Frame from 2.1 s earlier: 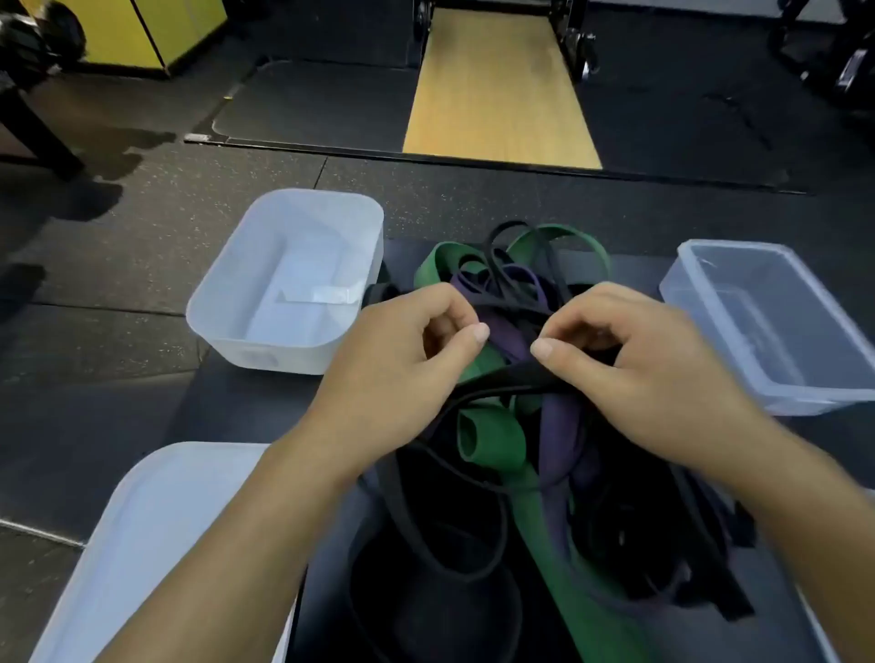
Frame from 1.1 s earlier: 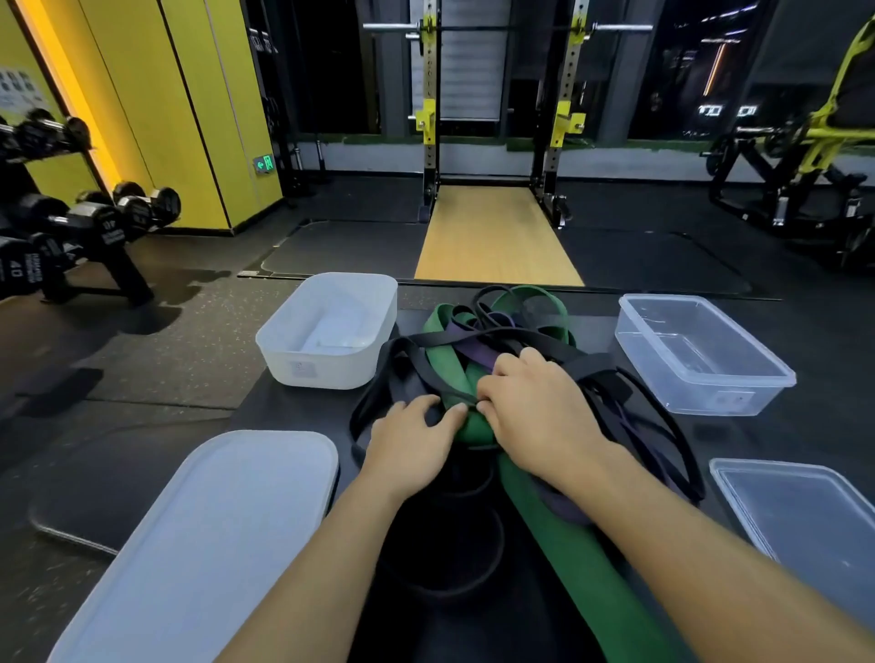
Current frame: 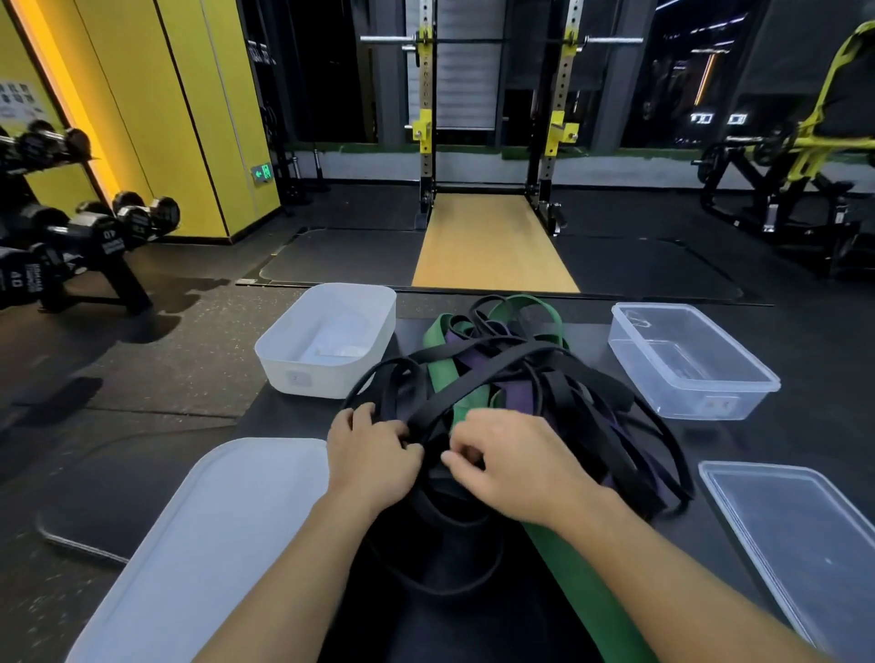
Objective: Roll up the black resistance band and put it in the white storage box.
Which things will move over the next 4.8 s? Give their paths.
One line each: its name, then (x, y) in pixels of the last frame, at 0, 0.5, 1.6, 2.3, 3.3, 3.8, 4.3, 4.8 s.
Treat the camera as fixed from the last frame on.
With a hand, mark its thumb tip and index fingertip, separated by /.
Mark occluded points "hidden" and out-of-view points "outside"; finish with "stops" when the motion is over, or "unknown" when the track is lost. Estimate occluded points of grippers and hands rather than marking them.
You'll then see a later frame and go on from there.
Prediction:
black resistance band: (435, 444) (429, 460) (405, 417) (427, 386) (439, 347) (412, 323) (400, 341) (399, 334)
left hand: (414, 436)/(414, 430) (408, 449)/(401, 426) (389, 362)/(383, 317) (414, 295)/(419, 269) (476, 333)/(485, 323) (404, 253)/(439, 275) (344, 250)/(362, 272) (339, 232)/(356, 253)
right hand: (445, 451)/(467, 459) (423, 521)/(455, 505) (423, 400)/(425, 364) (423, 341)/(416, 343) (431, 297)/(427, 302) (515, 338)/(478, 361) (441, 459)/(424, 367) (464, 466)/(468, 451)

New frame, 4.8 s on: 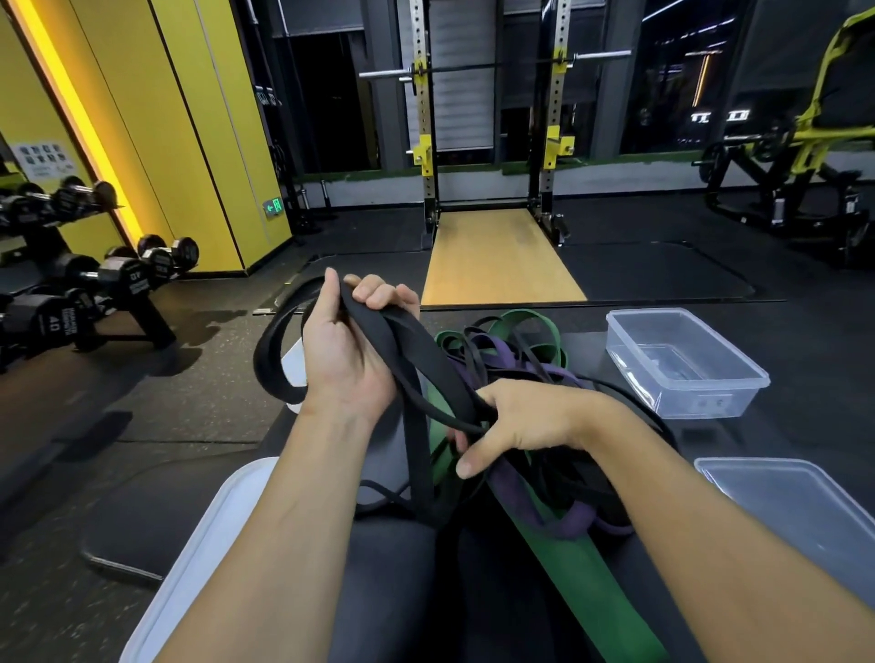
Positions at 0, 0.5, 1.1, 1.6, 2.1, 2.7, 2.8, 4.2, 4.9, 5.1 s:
black resistance band: (396, 355) (421, 371) (436, 343) (389, 358) (393, 405) (420, 446) (433, 455) (463, 417) (436, 434) (428, 457)
tangle of green, purple and black bands: (547, 451) (547, 451) (547, 451) (547, 451) (543, 428) (595, 415) (599, 420) (592, 431) stops
left hand: (340, 270)/(355, 288) (418, 327)/(419, 331) (500, 379)/(493, 361) (420, 348)/(421, 352) (429, 384)/(427, 389) (452, 417)/(448, 426) (469, 424)/(463, 438) (498, 351)/(474, 378) (464, 437)/(417, 402) (441, 437)/(411, 394)
right hand: (461, 471)/(464, 456) (488, 301)/(492, 250) (463, 291)/(453, 250) (464, 398)/(432, 384) (430, 467)/(452, 478) (549, 463)/(547, 458) (549, 466)/(540, 461) (442, 479)/(443, 479) (419, 514)/(440, 462) (524, 507)/(533, 522)

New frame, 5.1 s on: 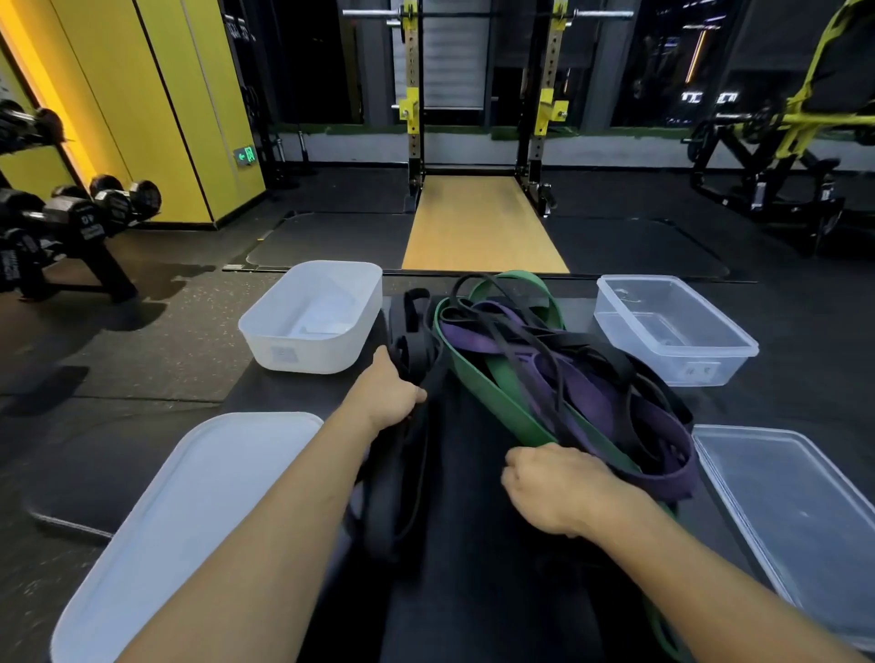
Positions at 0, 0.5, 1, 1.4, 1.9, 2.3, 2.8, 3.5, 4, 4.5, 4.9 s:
black resistance band: (407, 417) (419, 424) (449, 416) (447, 439) (430, 450) (436, 446) (438, 454) (432, 492) (440, 503) (417, 500) (453, 481)
left hand: (422, 396)/(391, 351) (425, 413)/(404, 406) (464, 513)/(446, 457) (458, 509)/(447, 459) (406, 512)/(415, 483) (434, 494)/(422, 447) (383, 469)/(352, 531) (401, 489)/(396, 434) (440, 510)/(446, 496) (379, 454)/(387, 478) (389, 475)/(388, 448)
right hand: (508, 468)/(516, 484) (447, 456)/(447, 453) (534, 470)/(533, 460) (514, 478)/(487, 458) (515, 493)/(503, 459) (484, 514)/(470, 453) (504, 499)/(520, 427) (464, 515)/(453, 458) (500, 535)/(466, 503) outside/(421, 523) (511, 498)/(503, 465)

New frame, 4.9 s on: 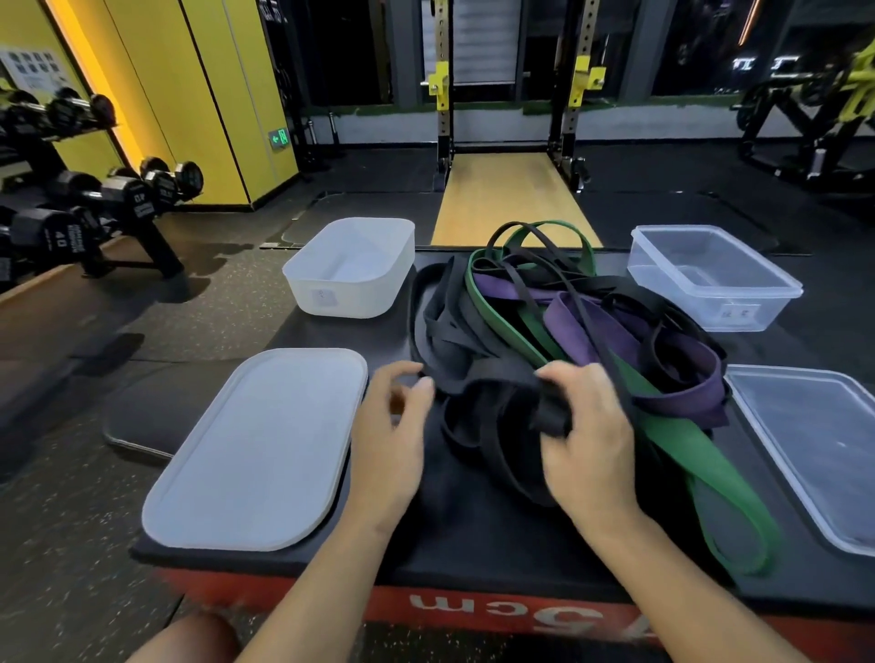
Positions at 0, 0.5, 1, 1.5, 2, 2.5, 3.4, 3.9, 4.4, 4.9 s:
black resistance band: (485, 390) (461, 406) (459, 395) (461, 394) (460, 392) (433, 384) (428, 360) (431, 322) (463, 278) (483, 259)
left hand: (426, 381)/(425, 360) (420, 376)/(430, 407) (421, 413)/(429, 378) (433, 421)/(461, 415) (451, 411)/(452, 403) (415, 409)/(387, 415) (444, 390)/(438, 359) (449, 348)/(445, 324) (477, 195)/(475, 242) (499, 236)/(518, 196)
right hand: (540, 411)/(533, 374) (556, 384)/(524, 396) (481, 434)/(500, 375) (510, 414)/(513, 405) (487, 410)/(495, 405) (524, 380)/(522, 385) (467, 313)/(459, 330) (463, 294)/(461, 301) (487, 242)/(483, 238) (524, 215)/(494, 222)

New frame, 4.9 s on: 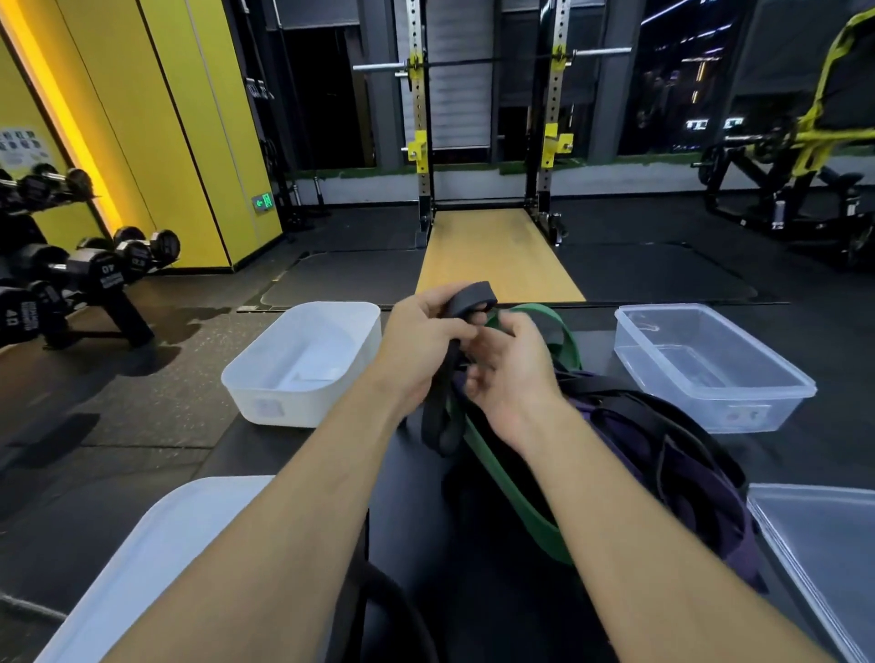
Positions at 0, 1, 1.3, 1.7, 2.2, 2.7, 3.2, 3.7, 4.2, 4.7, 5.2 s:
black resistance band: (448, 369) (415, 396) (401, 449) (379, 534) (394, 507) (395, 540) (415, 549) (412, 539) (399, 524) (390, 517) (389, 538)
left hand: (466, 342)/(485, 298) (419, 386)/(433, 361) (405, 439)/(409, 405) (381, 519)/(394, 481) (372, 589)/(371, 545) (373, 583)/(370, 531) (399, 549)/(406, 518) (437, 536)/(411, 549) (385, 482)/(377, 480) (383, 497)/(364, 492) (373, 561)/(387, 549)
right hand: (493, 317)/(459, 326) (416, 365)/(410, 356) (415, 427)/(400, 432) (388, 563)/(382, 580) (473, 562)/(473, 528) (439, 600)/(425, 555) (426, 598)/(417, 546) (441, 610)/(445, 622) outside/(399, 608) outside outside

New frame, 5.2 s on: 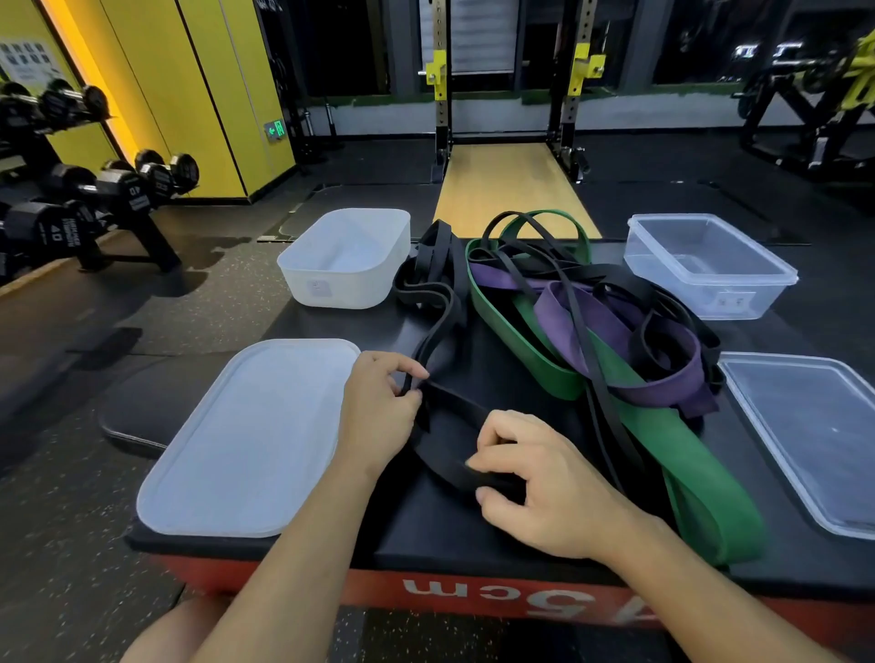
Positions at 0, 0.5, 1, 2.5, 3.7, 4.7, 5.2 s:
black resistance band: (431, 362) (423, 363) (424, 367) (423, 359) (405, 350) (438, 347) (451, 351)
left hand: (415, 389)/(428, 374) (405, 379)/(417, 372) (401, 384)/(415, 377) (445, 378)/(433, 393) (416, 388)/(402, 343) (449, 373)/(441, 367) (488, 511)/(481, 470)
right hand: (478, 487)/(467, 476) (470, 484)/(478, 471) (478, 478)/(492, 462) (478, 454)/(486, 429) (496, 466)/(461, 426) (492, 487)/(474, 459) (475, 493)/(472, 470)

